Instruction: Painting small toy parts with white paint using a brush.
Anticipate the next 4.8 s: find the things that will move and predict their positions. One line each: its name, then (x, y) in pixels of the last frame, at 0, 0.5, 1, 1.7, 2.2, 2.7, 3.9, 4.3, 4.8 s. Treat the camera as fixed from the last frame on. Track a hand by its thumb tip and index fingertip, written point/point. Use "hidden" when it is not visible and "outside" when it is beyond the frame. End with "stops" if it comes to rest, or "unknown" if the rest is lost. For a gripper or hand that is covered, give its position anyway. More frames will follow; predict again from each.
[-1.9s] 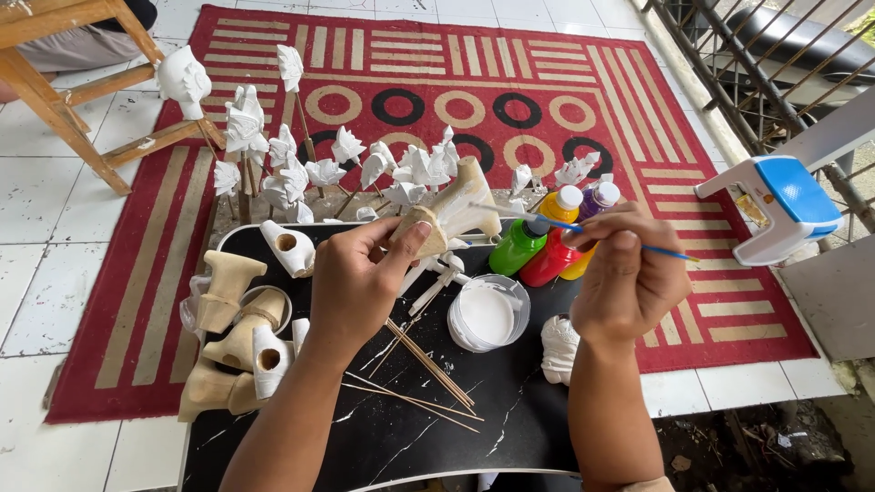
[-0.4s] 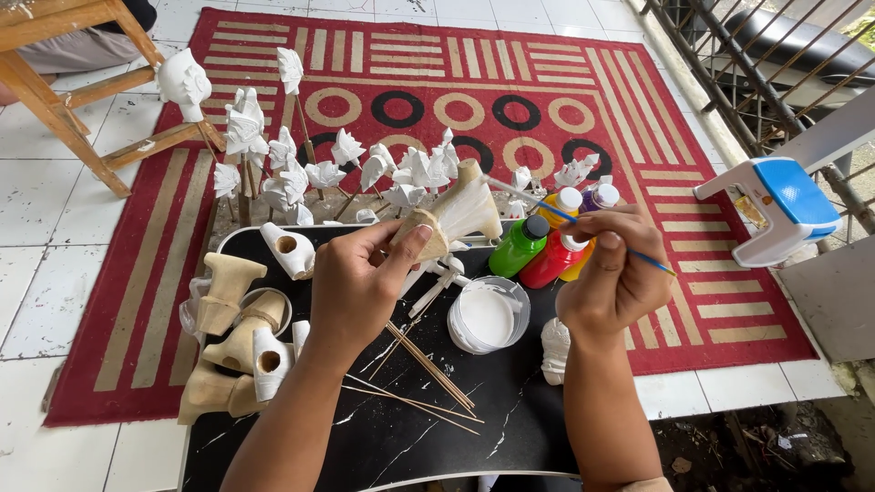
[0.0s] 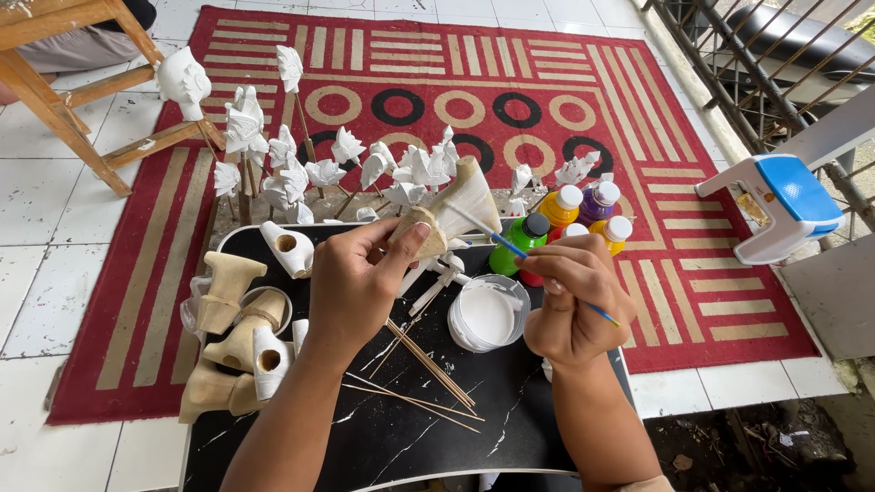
thin blue paintbrush: (532, 262) (565, 247) (592, 226) (609, 223) (557, 261) (592, 222) (525, 284) (547, 245) (569, 238)
right hand: (554, 272)/(528, 264) (593, 260)/(563, 248) (635, 230)/(597, 226) (651, 232)/(610, 227) (609, 278)/(565, 267) (638, 231)/(598, 225) (547, 300)/(519, 287) (596, 249)/(558, 247) (625, 245)/(583, 245)

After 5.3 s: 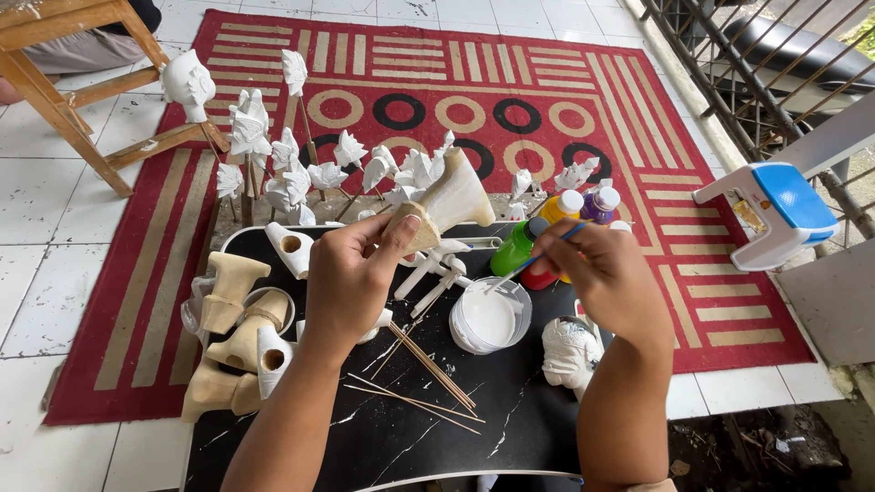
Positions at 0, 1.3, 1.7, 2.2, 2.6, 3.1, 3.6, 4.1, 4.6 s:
thin blue paintbrush: (536, 257) (523, 255) (573, 239) (559, 236) (553, 230) (587, 232) (577, 230) (584, 234) (551, 272)
left hand: (415, 222)/(416, 227) (417, 223)/(418, 227) (410, 219)/(419, 224) (394, 220)/(407, 256) (395, 218)/(407, 259) (397, 219)/(410, 257) (400, 221)/(414, 251) (403, 221)/(416, 229) (401, 220)/(412, 223)
right hand: (551, 241)/(533, 260) (531, 245)/(515, 257) (622, 219)/(595, 230) (607, 234)/(572, 234) (599, 230)/(565, 231) (632, 241)/(594, 237) (617, 234)/(584, 230) (621, 242)/(586, 233) (570, 283)/(545, 275)

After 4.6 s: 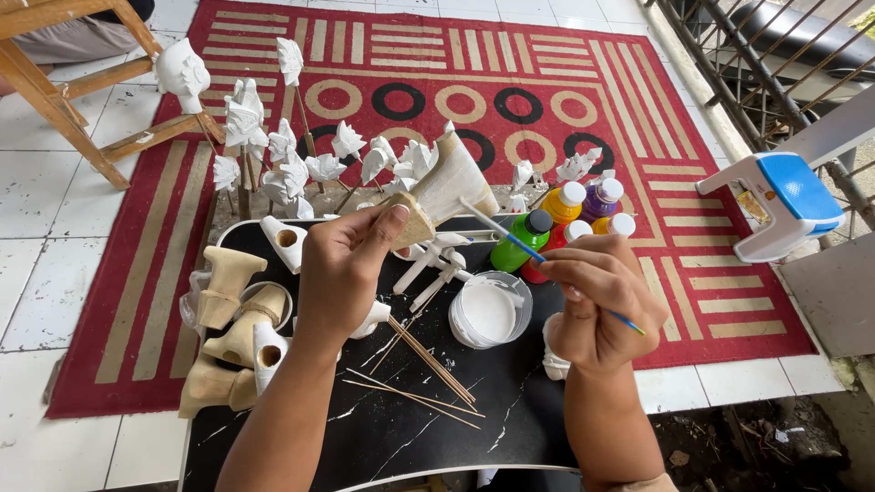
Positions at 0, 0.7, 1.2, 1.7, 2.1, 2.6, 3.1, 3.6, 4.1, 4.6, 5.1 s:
thin blue paintbrush: (552, 268) (594, 241) (591, 229) (576, 247) (594, 247) (561, 270) (600, 240) (554, 278) (554, 262) (563, 242) (577, 246)
left hand: (398, 214)/(411, 217) (398, 217)/(414, 223) (395, 218)/(413, 227) (395, 219)/(412, 223) (395, 220)/(412, 225) (390, 221)/(406, 227) (391, 220)/(409, 230) (396, 216)/(413, 224) (398, 222)/(416, 233) stops
right hand: (572, 279)/(546, 270) (638, 253)/(595, 243) (643, 233)/(600, 230) (604, 261)/(571, 247) (629, 261)/(590, 245) (604, 291)/(562, 274) (641, 249)/(599, 239) (599, 295)/(561, 283) (598, 270)/(561, 265) (615, 245)/(574, 244) (634, 253)/(591, 250)

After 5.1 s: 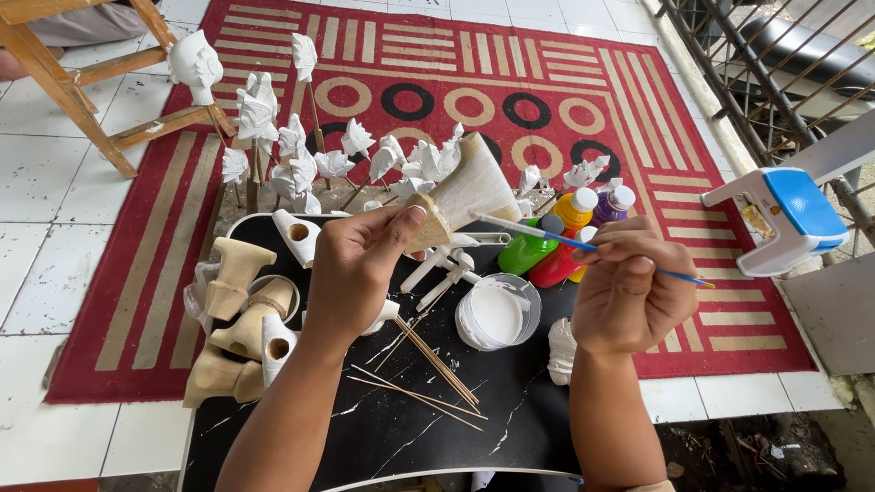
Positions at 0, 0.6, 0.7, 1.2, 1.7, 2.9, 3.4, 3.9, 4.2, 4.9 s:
flared wooden puppet torso: (462, 194) (465, 198) (469, 202) (475, 206) (475, 206) (469, 200) (468, 199) (468, 198) (470, 199) (475, 205)
thin blue paintbrush: (593, 250) (594, 245) (603, 249) (583, 255) (590, 246) (546, 290) (619, 247) (555, 282) (621, 246) (618, 238)
left hand: (419, 218)/(432, 237) (424, 221)/(437, 237) (428, 221)/(439, 245) (436, 225)/(444, 236) (438, 227)/(444, 234) (430, 221)/(439, 230) (429, 221)/(438, 228) (431, 217)/(438, 224) (432, 221)/(441, 230) (437, 226)/(441, 232)
right hand: (652, 259)/(607, 254) (648, 252)/(607, 248) (662, 261)/(614, 254) (640, 261)/(598, 257) (645, 245)/(606, 243) (560, 312)/(536, 293) (659, 258)/(619, 247) (597, 308)/(558, 288) (663, 262)/(622, 246) (668, 250)/(621, 243)

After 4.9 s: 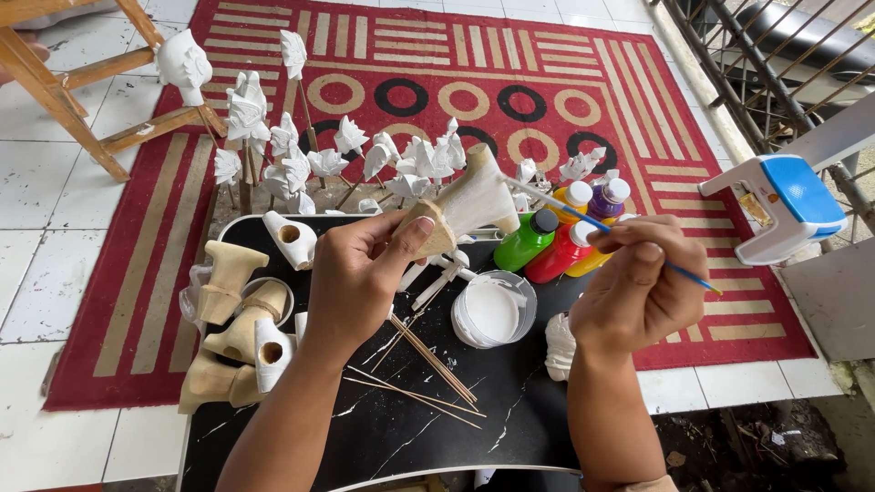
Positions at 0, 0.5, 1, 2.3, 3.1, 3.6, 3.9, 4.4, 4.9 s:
flared wooden puppet torso: (465, 202) (457, 195) (450, 190) (462, 204) (460, 203) (450, 192) (455, 191) (444, 179) (440, 175)
thin blue paintbrush: (610, 232) (583, 273) (532, 270) (592, 221) (595, 233) (536, 280) (559, 266) (554, 273) (580, 259)
left hand: (426, 225)/(431, 230) (421, 217)/(429, 222) (413, 214)/(421, 213) (423, 222)/(430, 243) (421, 224)/(428, 238) (412, 215)/(423, 225) (417, 214)/(430, 226) (392, 210)/(410, 230) (387, 207)/(397, 260)
right hand: (660, 244)/(613, 237) (646, 297)/(590, 283) (536, 270)/(532, 286) (651, 219)/(631, 213) (642, 233)/(612, 232) (550, 302)/(528, 286) (603, 278)/(563, 271) (571, 296)/(548, 280) (620, 281)/(582, 263)

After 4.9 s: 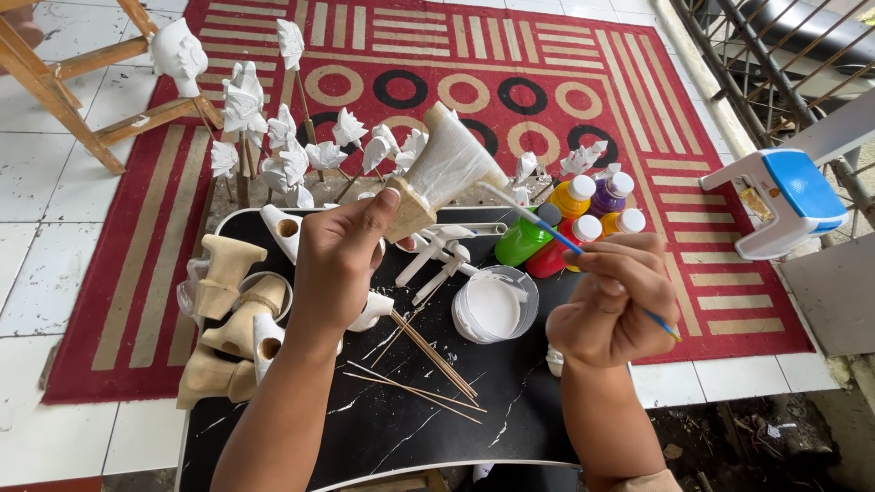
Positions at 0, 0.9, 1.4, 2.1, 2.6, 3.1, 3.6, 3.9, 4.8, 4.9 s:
flared wooden puppet torso: (440, 169) (442, 166) (438, 164) (432, 166) (453, 178) (468, 197) (459, 188) (466, 195) stops
thin blue paintbrush: (581, 256) (579, 264) (548, 282) (522, 284) (602, 252) (620, 279) (612, 285) (589, 279) (583, 266) (597, 252)
left hand: (386, 201)/(395, 255) (390, 190)/(399, 250) (380, 188)/(411, 222) (370, 184)/(411, 216) (401, 196)/(441, 223) (416, 225)/(456, 249) (412, 215)/(456, 232) (415, 220)/(444, 233) stops
right hand: (622, 278)/(582, 259) (620, 312)/(585, 274) (590, 319)/(550, 291) (558, 337)/(524, 301) (653, 285)/(605, 257) (666, 311)/(646, 290) (659, 317)/(636, 296) (628, 297)/(603, 289) (627, 284)/(585, 269) (632, 267)/(595, 252)

